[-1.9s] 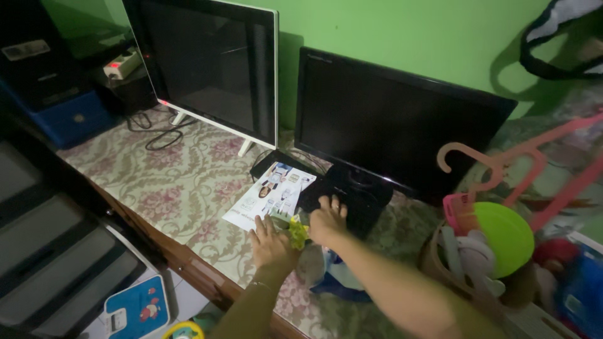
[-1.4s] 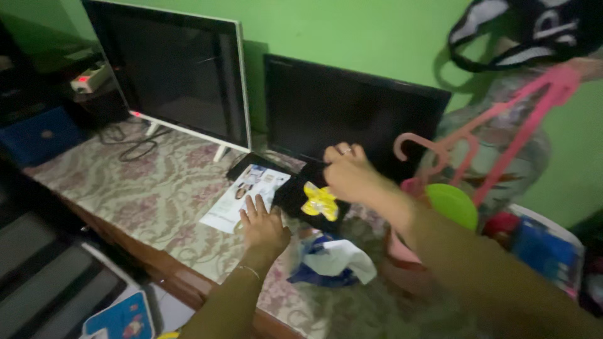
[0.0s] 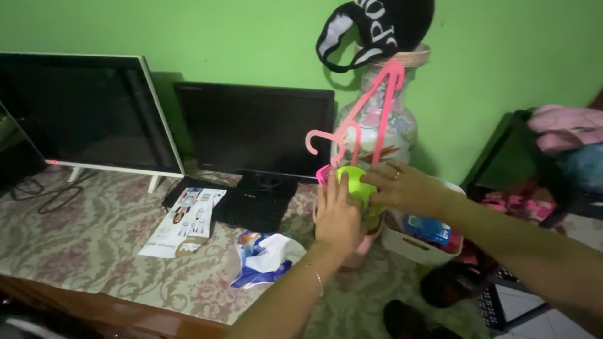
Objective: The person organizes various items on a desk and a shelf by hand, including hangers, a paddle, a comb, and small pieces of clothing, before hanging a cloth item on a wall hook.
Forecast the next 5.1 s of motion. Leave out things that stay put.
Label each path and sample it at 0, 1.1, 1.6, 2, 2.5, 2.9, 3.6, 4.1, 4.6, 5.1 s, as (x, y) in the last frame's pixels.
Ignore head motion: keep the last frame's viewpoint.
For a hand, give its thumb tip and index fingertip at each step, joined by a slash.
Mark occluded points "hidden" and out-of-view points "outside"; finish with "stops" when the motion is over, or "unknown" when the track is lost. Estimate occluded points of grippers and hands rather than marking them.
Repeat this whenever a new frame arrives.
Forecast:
blue and white tissue pack: (264, 259) (264, 259) (264, 259) (264, 259) (264, 270) (268, 269) (252, 211) (258, 214) (260, 230) (260, 230)
left hand: (364, 225)/(357, 198) (373, 238)/(355, 209) (298, 217)/(284, 197) (247, 249)/(229, 233) (242, 253)/(222, 245) (243, 249)/(223, 244) (233, 217)/(226, 231) (247, 226)/(232, 239) (309, 233)/(265, 173) (369, 278)/(329, 211)
right hand: (387, 201)/(378, 197) (382, 227)/(375, 225) (359, 230)/(347, 224) (274, 255)/(263, 228) (262, 273)/(249, 252) (260, 264)/(242, 238) (261, 214)/(252, 181) (278, 232)/(263, 192) (314, 248)/(296, 167) (375, 272)/(358, 192)

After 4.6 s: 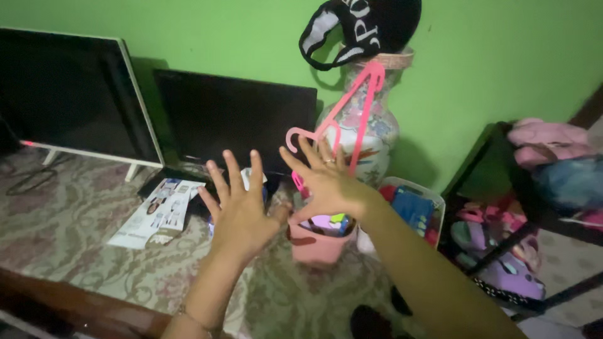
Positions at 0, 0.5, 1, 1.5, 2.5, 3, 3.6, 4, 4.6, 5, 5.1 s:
left hand: (290, 210)/(251, 151) (342, 252)/(309, 188) (384, 323)/(345, 249) (407, 321)/(367, 251) outside outside outside/(348, 303) outside/(347, 319) (493, 281)/(431, 206) outside/(602, 133) outside
right hand: (294, 225)/(282, 148) (350, 250)/(338, 175) (392, 285)/(364, 215) (432, 308)/(379, 239) outside/(354, 313) (371, 312)/(361, 297) (387, 306)/(371, 298) (380, 304)/(371, 291) (498, 254)/(466, 184) outside/(563, 110) outside/(558, 121)

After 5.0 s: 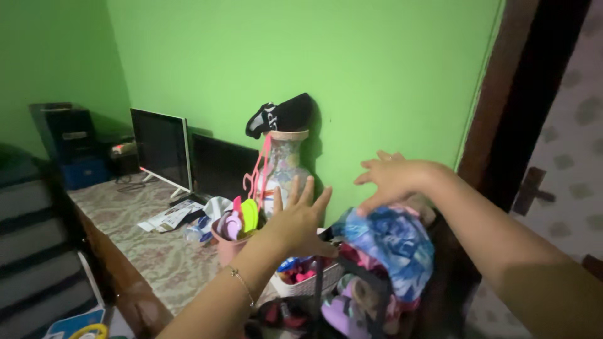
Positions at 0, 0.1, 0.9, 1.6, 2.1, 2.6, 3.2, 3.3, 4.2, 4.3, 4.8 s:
blue patterned bucket hat: (391, 243) (391, 243) (385, 235) (366, 172) (325, 156) (303, 172) (300, 187) (300, 187) (307, 194) (307, 195) (312, 196)
small pink face mask: hidden hidden (357, 226) (332, 158) hidden hidden hidden hidden hidden hidden hidden
light pink sock: (403, 199) (403, 199) (403, 199) (403, 199) (403, 199) (403, 199) (403, 199) (403, 199) (389, 202) (388, 200) (381, 200)
left hand: (333, 255)/(323, 184) (345, 261)/(340, 187) (352, 220)/(362, 204) (331, 155)/(334, 142) (288, 147)/(288, 134) (267, 161)/(265, 150) (265, 173)/(264, 161) (265, 173)/(265, 161) (275, 179)/(275, 164) stops
right hand: (362, 217)/(352, 180) (372, 227)/(353, 187) (376, 184)/(363, 165) (374, 163)/(360, 117) (377, 143)/(366, 114) (366, 172)/(354, 141) (395, 197)/(384, 182) (398, 199)/(387, 183) (385, 201)/(378, 192) (384, 194)/(374, 185) (383, 197)/(381, 201)

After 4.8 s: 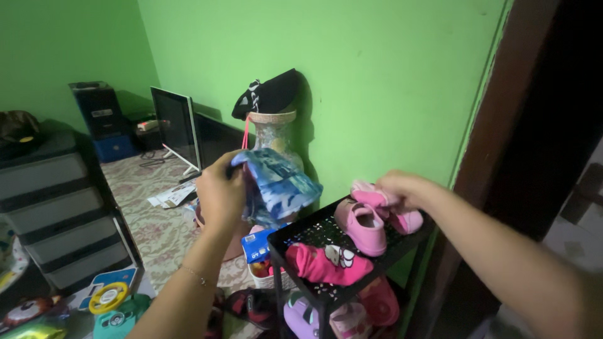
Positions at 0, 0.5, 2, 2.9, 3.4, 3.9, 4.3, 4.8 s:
blue patterned bucket hat: (277, 186) (325, 196) (305, 216) outside hidden hidden hidden hidden
small pink face mask: hidden (312, 181) (292, 196) outside hidden hidden hidden hidden
light pink sock: (373, 195) (381, 203) (380, 212) hidden hidden hidden hidden hidden
left hand: (240, 165)/(241, 149) (305, 164)/(311, 149) (287, 183)/(307, 137) outside unknown
right hand: (378, 190)/(377, 195) (366, 192)/(383, 195) (310, 215)/(308, 144) outside unknown

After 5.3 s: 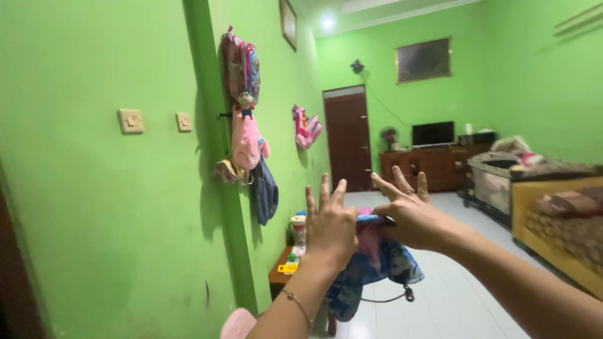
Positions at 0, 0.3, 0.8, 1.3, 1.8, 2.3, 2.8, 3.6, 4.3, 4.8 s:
blue patterned bucket hat: (372, 264) (328, 228) (280, 190) (250, 174) (248, 159) (234, 149) (227, 130) (213, 130) (220, 132) (222, 135)
small pink face mask: (369, 241) (326, 212) (277, 177) (239, 164) (211, 161) (193, 156) (181, 136) (187, 131) (192, 130) (195, 132)
left hand: (346, 223)/(350, 223) (310, 203)/(312, 200) (268, 171)/(264, 170) (226, 159)/(220, 155) (203, 163)/(203, 162) (189, 153)/(190, 156) (179, 137)/(178, 138) (182, 127)/(178, 129) (186, 123)/(187, 127) (188, 125)/(191, 129)
right hand: (379, 237)/(366, 217) (336, 209)/(328, 190) (292, 211)/(292, 203) (264, 183)/(262, 184) (229, 144)/(229, 147) (201, 123)/(200, 123) (197, 96)/(196, 92) (175, 94)/(181, 87) (196, 98)/(196, 101) (193, 98)/(192, 97)

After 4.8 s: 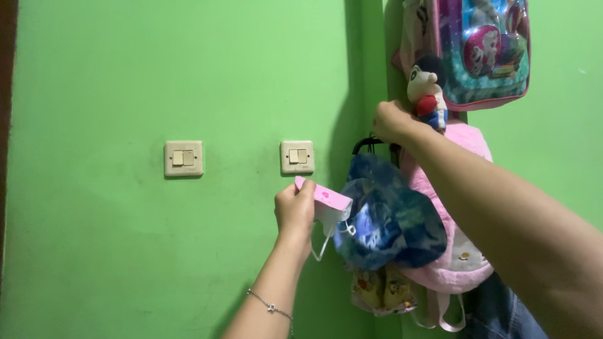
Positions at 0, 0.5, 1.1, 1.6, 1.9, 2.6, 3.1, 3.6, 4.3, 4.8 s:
blue patterned bucket hat: (386, 217) (369, 226) (383, 222) (365, 235) (365, 235) (365, 235) (365, 235) (365, 235) (365, 235) hidden
small pink face mask: (326, 200) (327, 192) (338, 152) (325, 157) (321, 153) (331, 177) (345, 163) (343, 158) (380, 168) hidden
left hand: (311, 183)/(318, 193) (314, 179)/(318, 187) (328, 146)/(329, 155) (312, 154)/(320, 160) (301, 162)/(314, 157) (307, 178)/(299, 187) (334, 169)/(316, 154) (338, 184)/(338, 171) (324, 306)/(290, 225) outside
right hand: (376, 130)/(377, 128) (360, 141)/(362, 135) (378, 125)/(373, 121) (351, 161)/(356, 161) (334, 165)/(342, 161) (338, 143)/(345, 137) (368, 127)/(366, 119) (368, 119)/(360, 109) (340, 300)/(319, 198) outside

